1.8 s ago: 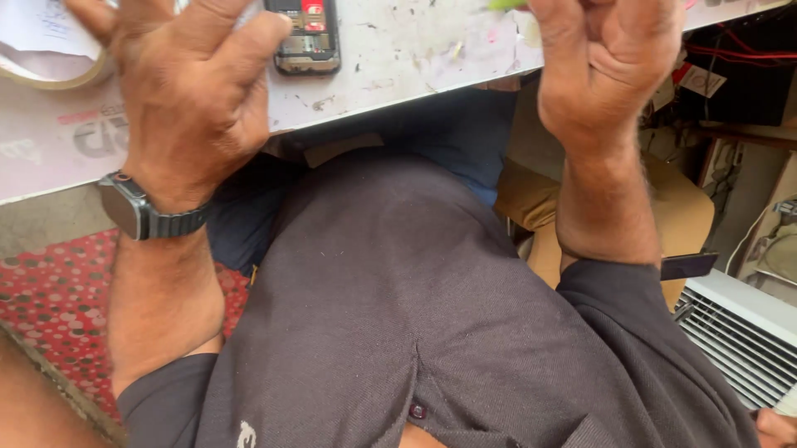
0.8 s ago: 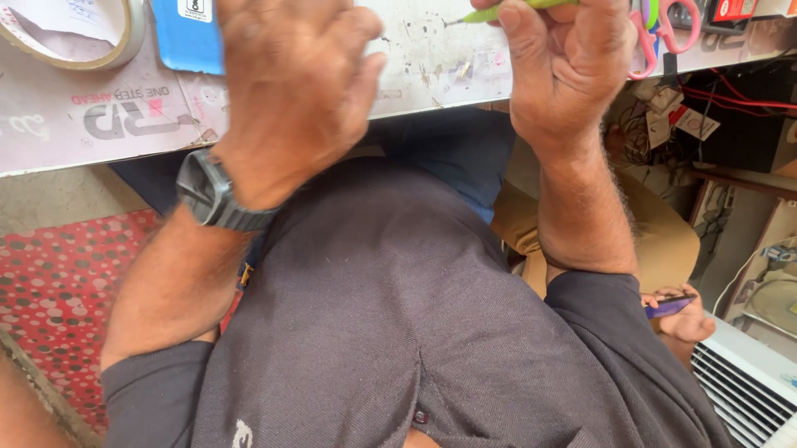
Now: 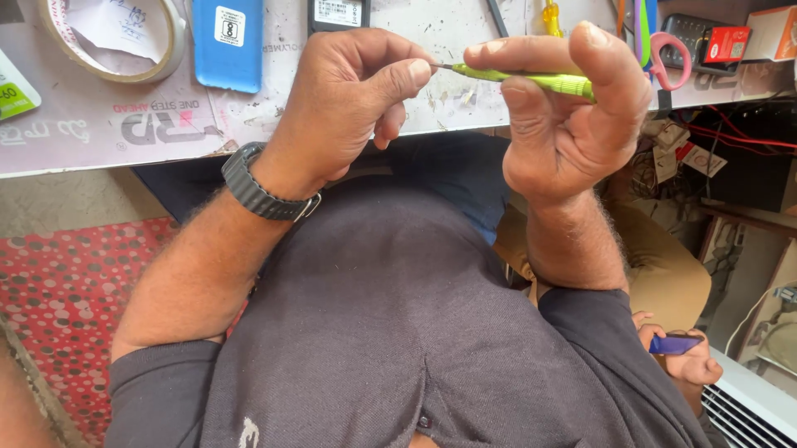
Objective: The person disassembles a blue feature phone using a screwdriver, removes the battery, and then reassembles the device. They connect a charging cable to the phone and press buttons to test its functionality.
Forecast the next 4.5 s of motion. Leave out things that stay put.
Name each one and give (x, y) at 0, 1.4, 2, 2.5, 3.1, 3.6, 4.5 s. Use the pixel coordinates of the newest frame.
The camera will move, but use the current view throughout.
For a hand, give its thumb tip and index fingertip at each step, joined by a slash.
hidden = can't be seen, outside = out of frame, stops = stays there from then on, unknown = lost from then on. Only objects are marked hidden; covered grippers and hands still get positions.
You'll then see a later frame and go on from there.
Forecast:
blue feature phone: (339, 17) (339, 17) (349, 56) (360, 62) (365, 62) stops
green precision screwdriver: (529, 80) (521, 68) (462, 89) (436, 95) (433, 94) (398, 101) (385, 100)
left hand: (422, 66)/(430, 71) (405, 82)/(396, 80) (333, 114)/(342, 74) (337, 108)/(344, 78) (342, 108)/(348, 76) (343, 100)/(347, 85) (349, 104)/(349, 85)
right hand: (514, 86)/(594, 30) (508, 84)/outside (449, 95)/(491, 32) (414, 103)/(432, 46) (406, 100)/(422, 43) (399, 114)/(402, 69) (390, 120)/(393, 73)

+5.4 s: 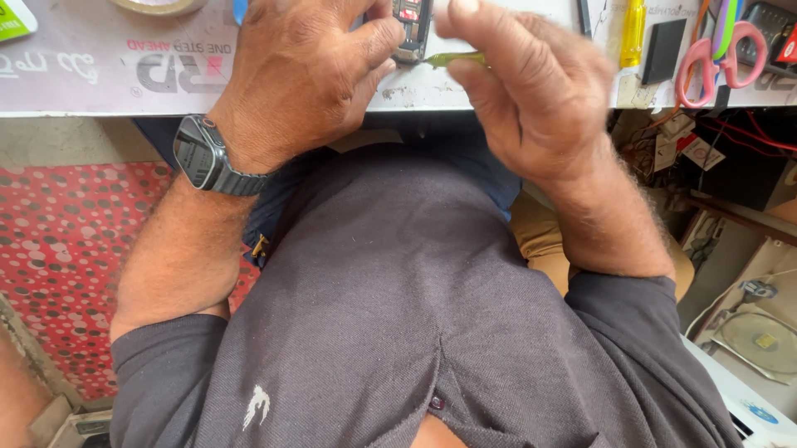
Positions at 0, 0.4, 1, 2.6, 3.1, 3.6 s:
blue feature phone: (411, 17) outside outside outside outside outside
green precision screwdriver: (461, 59) hidden hidden hidden outside outside
left hand: (383, 61)/(388, 39) (374, 59)/(379, 49) (363, 52)/(362, 50) outside outside outside
right hand: (439, 78)/(458, 25) (432, 80)/(437, 53) (410, 75)/(408, 30) unknown

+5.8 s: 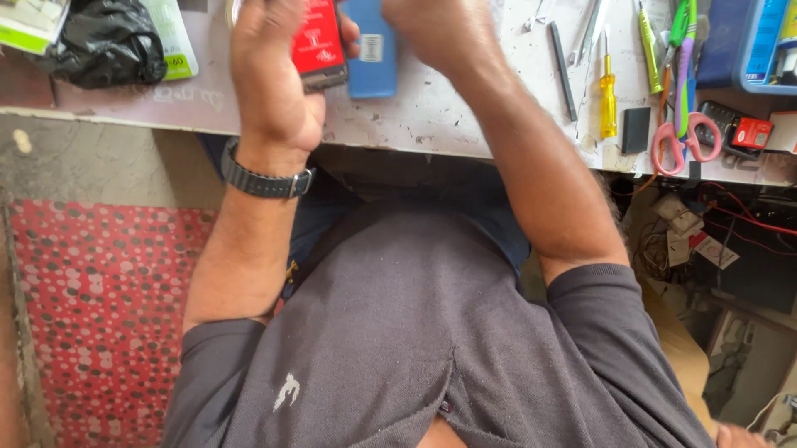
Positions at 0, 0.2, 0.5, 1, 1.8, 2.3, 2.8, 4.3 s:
blue feature phone: (316, 27) (320, 10) outside (401, 6) (355, 66) (352, 61) (404, 80) (426, 107)
red phone battery: (316, 35) (321, 13) (367, 13) (406, 27) (357, 90) (352, 86) (397, 109) (408, 133)
blue phone back cover: hidden hidden (427, 11) (512, 6) (474, 47) stops
purple and green toothbrush: (685, 62) (685, 62) (685, 62) (685, 62) (685, 62) (685, 62) hidden (464, 116)
left hand: outside (346, 8)/outside (409, 10)/outside outside (359, 65)/(362, 18) (371, 74)/outside (409, 89)/(419, 9) (428, 123)/(469, 43)

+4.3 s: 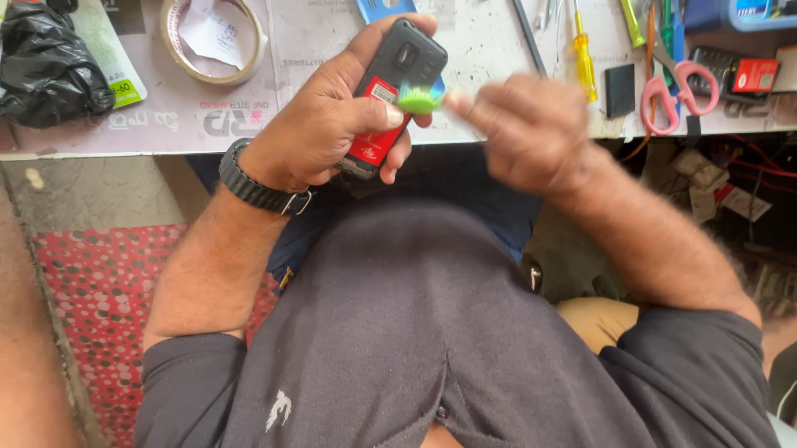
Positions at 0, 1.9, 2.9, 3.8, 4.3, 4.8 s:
blue feature phone: (391, 97) (295, 51) (362, 7) (376, 24) (409, 59) (408, 48)
red phone battery: (376, 127) (304, 76) (376, 33) hidden hidden hidden
blue phone back cover: (384, 9) (384, 9) outside (360, 31) (405, 71) (407, 58)
purple and green toothbrush: (430, 101) hidden (611, 45) stops
left hand: (395, 113)/(427, 21) (285, 33)/(301, 12) (311, 4)/outside outside (359, 34)/(356, 41) (401, 75)/(401, 38)
right hand: (490, 106)/(455, 93) (539, 39)/(569, 15) (393, 57)/outside (417, 78)/(433, 22) (439, 71)/(452, 35) (461, 66)/(448, 38)

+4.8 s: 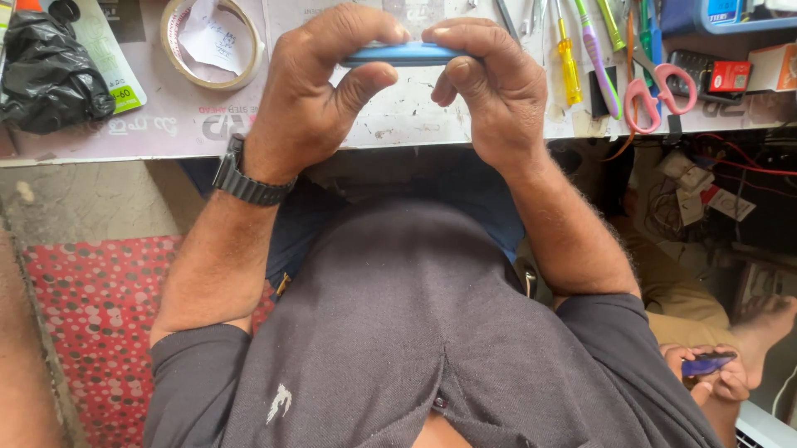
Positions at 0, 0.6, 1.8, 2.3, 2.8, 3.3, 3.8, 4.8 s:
left hand: (395, 79)/(393, 44) (375, 18)/(374, 21) (370, 71)/(380, 35) (373, 75)/(388, 50) (372, 76)/(386, 36) (372, 76)/(386, 34) (372, 78)/(382, 36) (375, 86)/(382, 47)
right hand: (452, 70)/(439, 45) (431, 74)/(396, 58) (420, 78)/(394, 65) (428, 79)/(399, 65) (426, 80)/(399, 69) (423, 79)/(396, 71) (421, 80)/(395, 73) (424, 86)/(403, 85)

